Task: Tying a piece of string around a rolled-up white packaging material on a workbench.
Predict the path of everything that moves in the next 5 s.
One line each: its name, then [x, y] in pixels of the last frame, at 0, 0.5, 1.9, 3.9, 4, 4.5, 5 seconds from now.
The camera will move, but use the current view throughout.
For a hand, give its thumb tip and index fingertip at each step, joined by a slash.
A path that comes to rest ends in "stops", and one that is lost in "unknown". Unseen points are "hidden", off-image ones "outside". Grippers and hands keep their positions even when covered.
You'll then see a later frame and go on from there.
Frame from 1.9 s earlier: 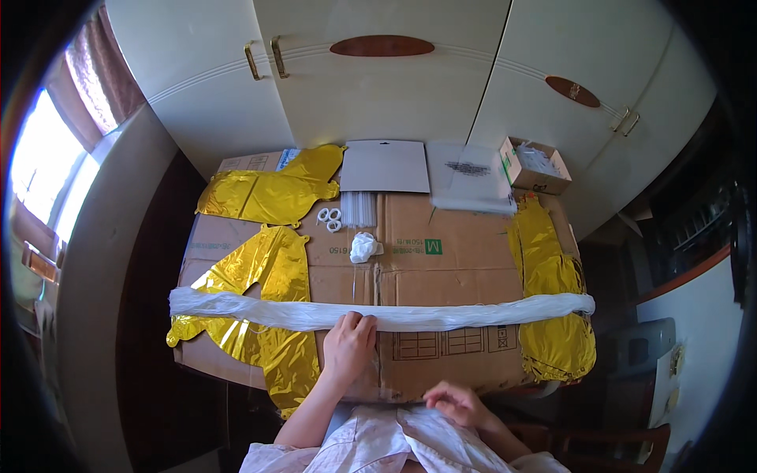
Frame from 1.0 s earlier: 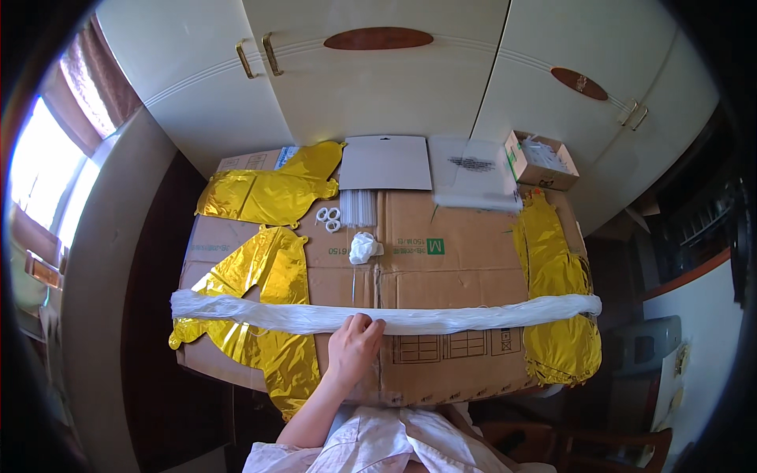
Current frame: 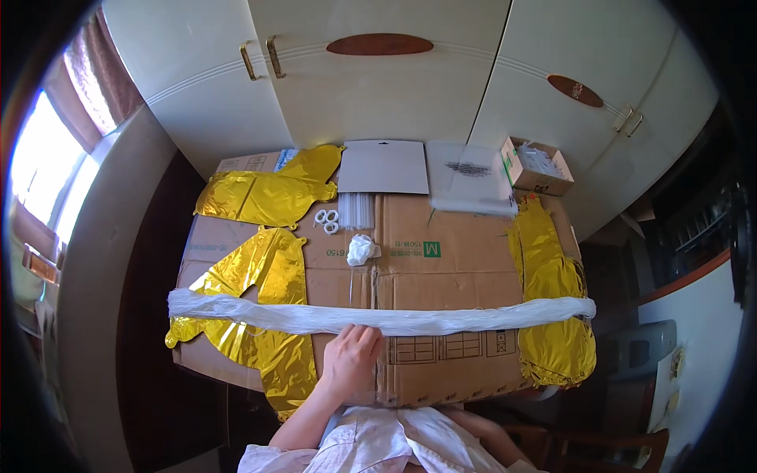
white string (wound into a small coil): hidden hidden [397, 346] [400, 370] [400, 367] [383, 378] [369, 377]
left hand: [378, 342]/[377, 337] [382, 339]/[379, 336] [386, 370]/[389, 383] [353, 381]/[348, 385] [328, 381]/[342, 377] [314, 387]/[324, 391] [313, 387]/[343, 388]
right hand: [435, 418]/[429, 410] [397, 346]/[396, 328] [421, 358]/[413, 366] [435, 364]/[442, 365] [437, 361]/[440, 362] [434, 370]/[436, 368] [413, 386]/[411, 385]

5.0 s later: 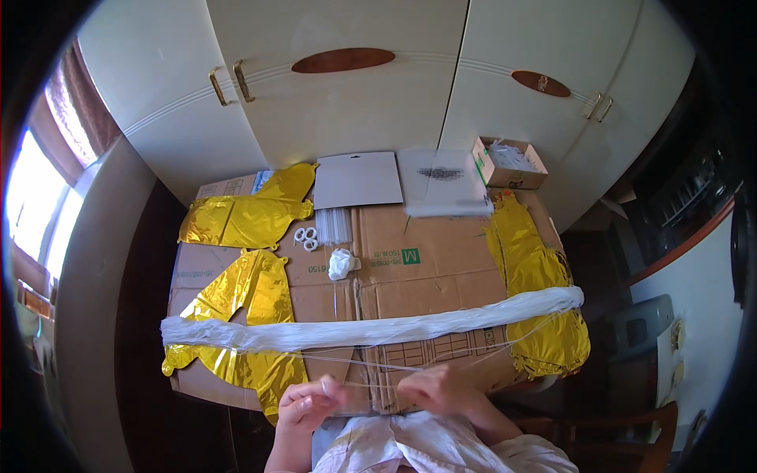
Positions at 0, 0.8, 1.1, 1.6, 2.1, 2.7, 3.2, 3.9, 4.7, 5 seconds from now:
white string (wound into a small coil): [361, 385] [356, 395] [371, 410] [390, 400] [377, 385] [378, 390] [390, 391] [379, 375] stops
left hand: [307, 400]/[336, 398] [340, 405]/[349, 414] [361, 410]/[370, 416] [380, 395]/[382, 394] [374, 395]/[386, 388] [379, 398]/[394, 391] [379, 396]/[391, 391] [374, 392]/[386, 371] stops
right hand: [406, 391]/[404, 390] [399, 384]/[397, 382] [400, 389]/[394, 389] [405, 409]/[401, 407] [392, 402]/[390, 400] [392, 389]/[390, 385] [405, 382]/[401, 378] [391, 379]/[390, 376] [394, 380]/[382, 365] [395, 380]/[382, 361]

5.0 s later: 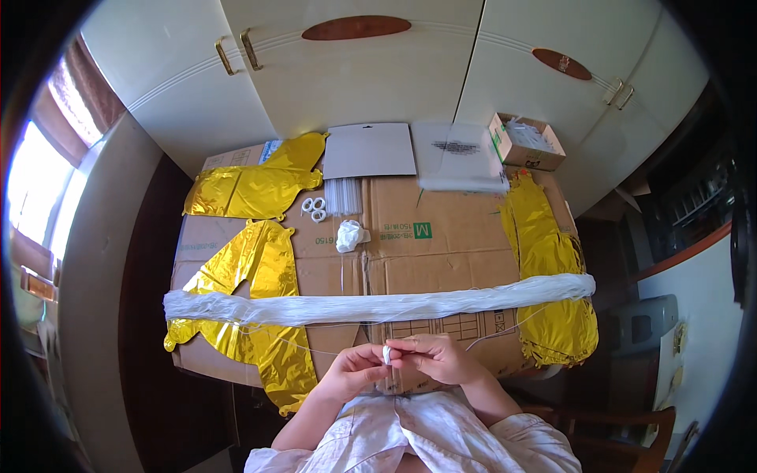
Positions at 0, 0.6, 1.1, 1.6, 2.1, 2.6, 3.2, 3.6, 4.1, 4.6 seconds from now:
white string (wound into a small coil): [387, 354] [390, 344] [382, 339] [392, 361] [396, 359] [400, 366] [398, 353] [406, 341] [410, 334] [404, 333]
left hand: [384, 370]/[393, 354] [385, 364]/[398, 345] [381, 355]/[390, 334] [389, 375]/[398, 366] [389, 378]/[400, 366] [391, 376]/[399, 365] [383, 347]/[385, 339] [398, 352]/[400, 335] [408, 344]/[408, 336] [397, 341]/[393, 329]
right hand: [402, 361]/[389, 340] [401, 350]/[394, 338] [418, 357]/[405, 339] [400, 365]/[386, 351] [401, 365]/[399, 355] [403, 366]/[402, 356] [405, 348]/[408, 342] [416, 334]/[412, 332] [420, 326]/[415, 326] [412, 327]/[415, 325]

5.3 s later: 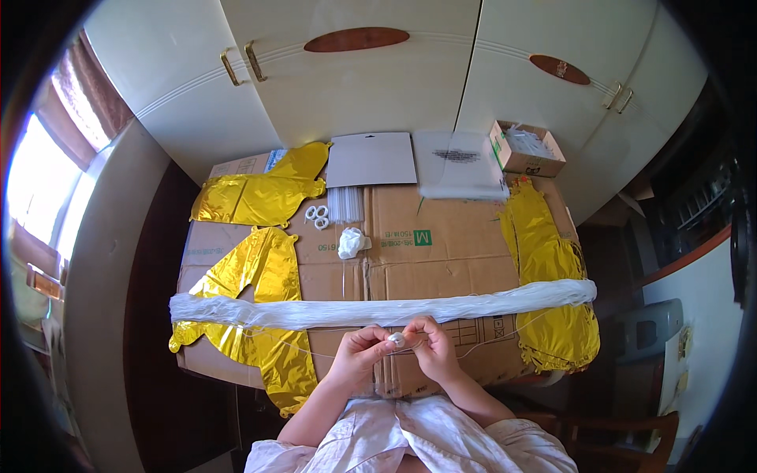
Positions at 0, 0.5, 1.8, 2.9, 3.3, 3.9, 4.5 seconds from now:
white string (wound into a small coil): [396, 339] [390, 331] [300, 236] [308, 222] stops
white string (wound into a small coil): [326, 356] [326, 356] [326, 356] [326, 356] [326, 356] [416, 358] [398, 378]
left hand: [392, 341]/[393, 340] [378, 331]/[384, 330] [298, 236]/[295, 238] [306, 224]/[304, 219] [309, 243]/[302, 238] [408, 365]/[407, 360] [412, 395]/[418, 387]
right hand: [403, 336]/[408, 334] [400, 327]/[406, 326] [402, 335]/[404, 320] [408, 348]/[412, 332] [425, 354]/[430, 343] [426, 363]/[430, 355] [405, 406]/[388, 392]

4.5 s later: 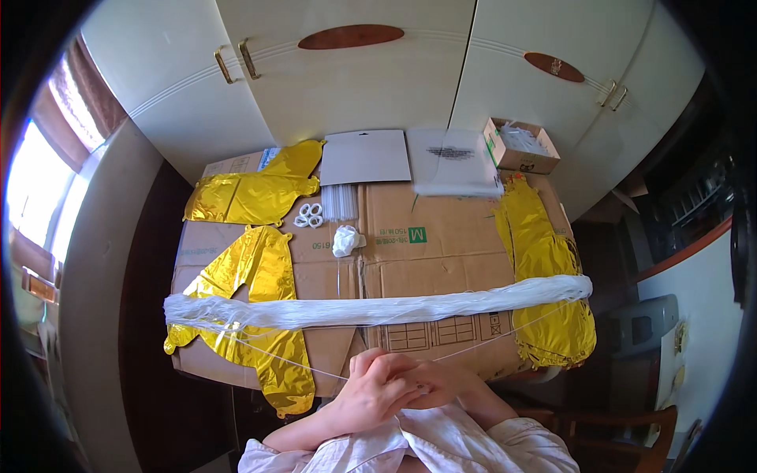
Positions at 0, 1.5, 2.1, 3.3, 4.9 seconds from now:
white string (wound into a small coil): [396, 376] [379, 369] [388, 381] [377, 359] [387, 381]
left hand: [410, 393]/[416, 385] [357, 367]/[361, 361] [371, 388]/[378, 388] [379, 374]/[382, 371] [380, 392]/[394, 385]
right hand: [404, 404]/[386, 391] [402, 388]/[406, 383] [405, 370]/[404, 367] [392, 387]/[393, 385] [392, 370]/[393, 368]

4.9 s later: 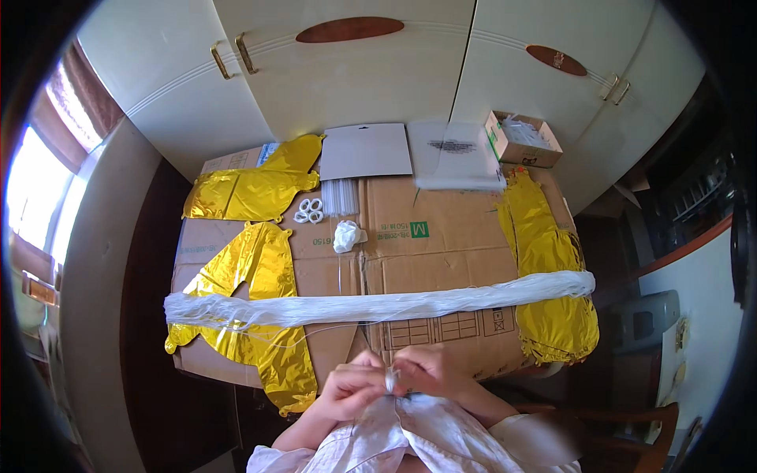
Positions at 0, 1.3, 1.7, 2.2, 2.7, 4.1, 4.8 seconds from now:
white string (wound into a small coil): [390, 381] [389, 347] [393, 357] [389, 355] [389, 366] [291, 208] [294, 213]
left hand: [382, 390]/[397, 383] [386, 361]/[392, 347] [392, 365]/[395, 361] [388, 361]/[394, 359] [390, 373]/[386, 363] [290, 204]/[286, 204] [286, 207]/[282, 206]
right hand: [395, 367]/[396, 366] [393, 360]/[402, 357] [393, 354]/[406, 346] [395, 364]/[390, 351] [394, 367]/[397, 360] [409, 360]/[406, 355] [411, 357]/[408, 351]

